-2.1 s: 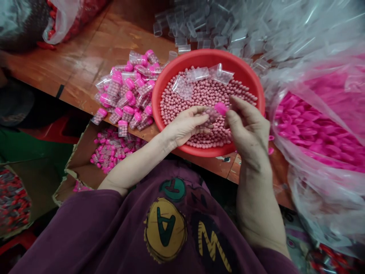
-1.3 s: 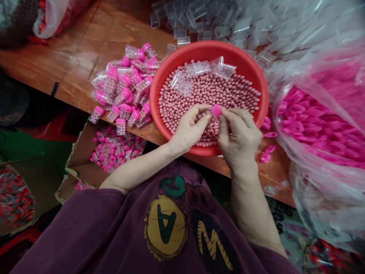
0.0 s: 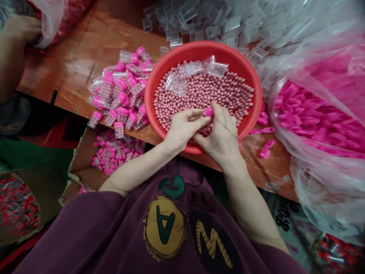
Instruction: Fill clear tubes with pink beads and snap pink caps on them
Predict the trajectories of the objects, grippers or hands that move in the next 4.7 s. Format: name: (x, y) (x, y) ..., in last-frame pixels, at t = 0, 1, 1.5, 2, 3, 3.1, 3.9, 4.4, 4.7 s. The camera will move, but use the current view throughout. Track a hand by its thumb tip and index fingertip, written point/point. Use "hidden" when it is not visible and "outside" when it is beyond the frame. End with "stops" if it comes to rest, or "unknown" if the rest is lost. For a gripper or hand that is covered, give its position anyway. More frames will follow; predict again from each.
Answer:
clear tube of pink beads: (179, 87) (184, 90) (205, 98) (230, 107) (202, 104) (203, 102) (205, 108) (206, 111) (204, 110)
pink flip cap: (263, 130) (263, 130) (263, 130) (254, 130) hidden hidden (223, 101) (219, 110) (213, 105)
left hand: (220, 116)/(210, 112) (174, 94)/(181, 83) (195, 108)/(198, 113) (226, 112)/(224, 109) (201, 105)/(198, 97) (199, 103)/(198, 96) (204, 107)/(206, 103) (205, 109)/(208, 102) (204, 110)/(208, 104)
right hand: (196, 129)/(209, 100) (188, 88)/(184, 87) (299, 100)/(285, 95) (254, 130)/(252, 128) (210, 114)/(207, 114) (209, 114)/(206, 114) (215, 105)/(220, 88) (224, 108)/(218, 101) (214, 108)/(212, 104)

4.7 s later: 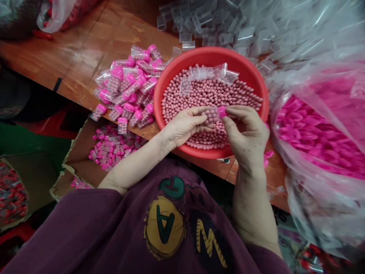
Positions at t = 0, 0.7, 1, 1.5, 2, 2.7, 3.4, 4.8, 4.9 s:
clear tube of pink beads: (212, 116) (210, 116) (210, 116) (211, 118) (207, 116) (209, 120) (160, 98) hidden hidden
pink flip cap: (222, 112) (219, 111) (217, 111) (219, 114) (214, 110) (215, 113) (164, 88) hidden hidden
clear tube of pink beads: (185, 86) (185, 86) (185, 86) (185, 86) (185, 86) (185, 86) (185, 86) (233, 113) (238, 109)
pink flip cap: (267, 158) (267, 158) (267, 158) (267, 158) (267, 158) (267, 158) (267, 158) (268, 151) (280, 146)
left hand: (211, 115)/(216, 110) (212, 112)/(213, 109) (212, 113)/(213, 110) (215, 114)/(215, 110) (215, 110)/(211, 107) (222, 115)/(211, 113) (170, 90)/(165, 82) (233, 120)/(234, 116) (237, 117)/(238, 114)
right hand: (222, 115)/(221, 110) (218, 111)/(218, 108) (221, 116)/(214, 110) (222, 120)/(212, 116) (211, 124)/(217, 105) (198, 129)/(218, 101) (199, 104)/(199, 90) (261, 151)/(265, 148) (274, 146)/(271, 143)

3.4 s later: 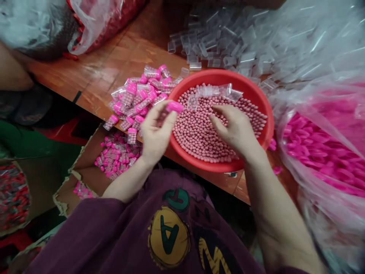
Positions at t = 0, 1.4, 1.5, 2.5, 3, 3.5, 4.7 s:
clear tube of pink beads: (193, 102) (237, 129) (242, 126) (222, 134) (222, 133) (220, 134) (225, 140)
pink flip cap: (277, 170) (281, 170) (295, 167) (233, 138) (235, 134) (229, 134) (237, 141)
left hand: (180, 109)/(176, 101) (238, 136)/(238, 132) (241, 134)/(243, 131) (220, 136)/(227, 131) (219, 135)/(225, 130) (223, 132)/(225, 130) (230, 136)/(228, 137)
right hand: (205, 120)/(205, 107) (268, 167)/(271, 164) (281, 163)/(277, 160) (233, 134)/(232, 126) (233, 129)/(236, 123) (229, 130)/(228, 126) (207, 149)/(232, 126)

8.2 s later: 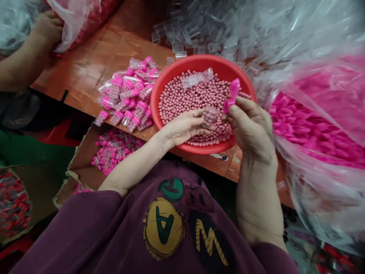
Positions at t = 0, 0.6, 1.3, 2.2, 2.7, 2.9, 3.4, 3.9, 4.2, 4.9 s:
clear tube of pink beads: (210, 116) (204, 115) (205, 121) (179, 108) (127, 129) stops
pink flip cap: (230, 100) (210, 111) (213, 117) (183, 100) (134, 124) stops
clear tube of pink beads: (197, 78) (197, 78) (197, 78) (197, 78) (191, 88) (198, 99) (203, 109) (207, 117) (212, 108) (206, 106)
pink flip cap: hidden hidden hidden hidden hidden hidden hidden (250, 125) (268, 118) (215, 103)
left hand: (210, 118)/(215, 113) (210, 114)/(210, 114) (215, 117)/(212, 119) (180, 106)/(179, 95) (186, 97)/(185, 83) (197, 104)/(201, 101) (189, 107)/(189, 110) (206, 120)/(209, 117) (215, 109)/(217, 107) (206, 108)/(211, 102)
right hand: (227, 105)/(225, 98) (214, 114)/(208, 112) (220, 106)/(216, 101) (188, 116)/(186, 96) (191, 85)/(186, 82) (199, 101)/(198, 94) (234, 103)/(233, 96) (250, 130)/(250, 125) (264, 122)/(268, 120) (220, 104)/(219, 96)

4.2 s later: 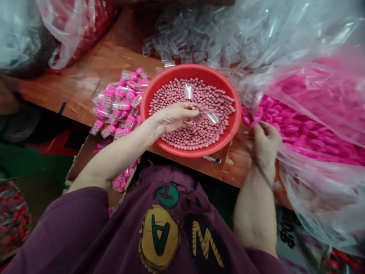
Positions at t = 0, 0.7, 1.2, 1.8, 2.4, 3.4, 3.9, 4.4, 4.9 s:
clear tube of pink beads: (198, 113) (192, 111) (191, 116) (192, 118) (189, 119) (191, 124) (190, 125) (190, 130) (128, 101)
pink flip cap: (256, 119) (201, 108) (193, 108) (199, 107) (194, 114) (196, 116) (194, 118) (194, 123) (129, 93)
left hand: (201, 113)/(202, 111) (193, 113)/(196, 107) (192, 115)/(195, 112) (191, 117)/(194, 114) (191, 118)/(196, 114) (197, 116)/(200, 118) (200, 120)/(202, 124) (195, 121)/(197, 124) (139, 93)/(131, 78)
right hand: (252, 123)/(256, 121) (205, 108)/(205, 101) (198, 111)/(196, 107) (200, 111)/(200, 106) (196, 122)/(191, 118) (185, 131)/(195, 110) (186, 134)/(191, 111) (181, 131)/(190, 121) (207, 121)/(208, 113)

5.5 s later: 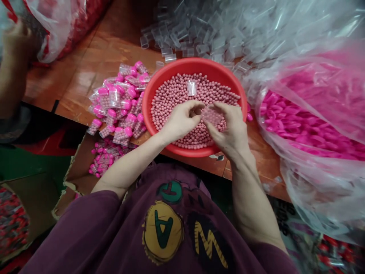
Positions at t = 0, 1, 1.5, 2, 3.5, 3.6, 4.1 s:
clear tube of pink beads: (210, 115) (213, 110) (214, 108) (202, 118) (195, 121) (194, 122) (196, 127)
pink flip cap: (250, 116) (257, 108) (248, 107) (231, 108) (201, 116) (199, 118) (203, 123)
left hand: (199, 117)/(207, 110) (191, 109)/(194, 102) (218, 114)/(219, 111) (203, 115)/(209, 113) (203, 116)/(206, 117) (200, 116)/(204, 117) (207, 124)/(206, 120)
right hand: (206, 123)/(209, 103) (259, 111)/(253, 105) (249, 109)/(248, 103) (233, 111)/(232, 100) (204, 120)/(198, 117) (203, 123)/(196, 117) (209, 124)/(209, 113)

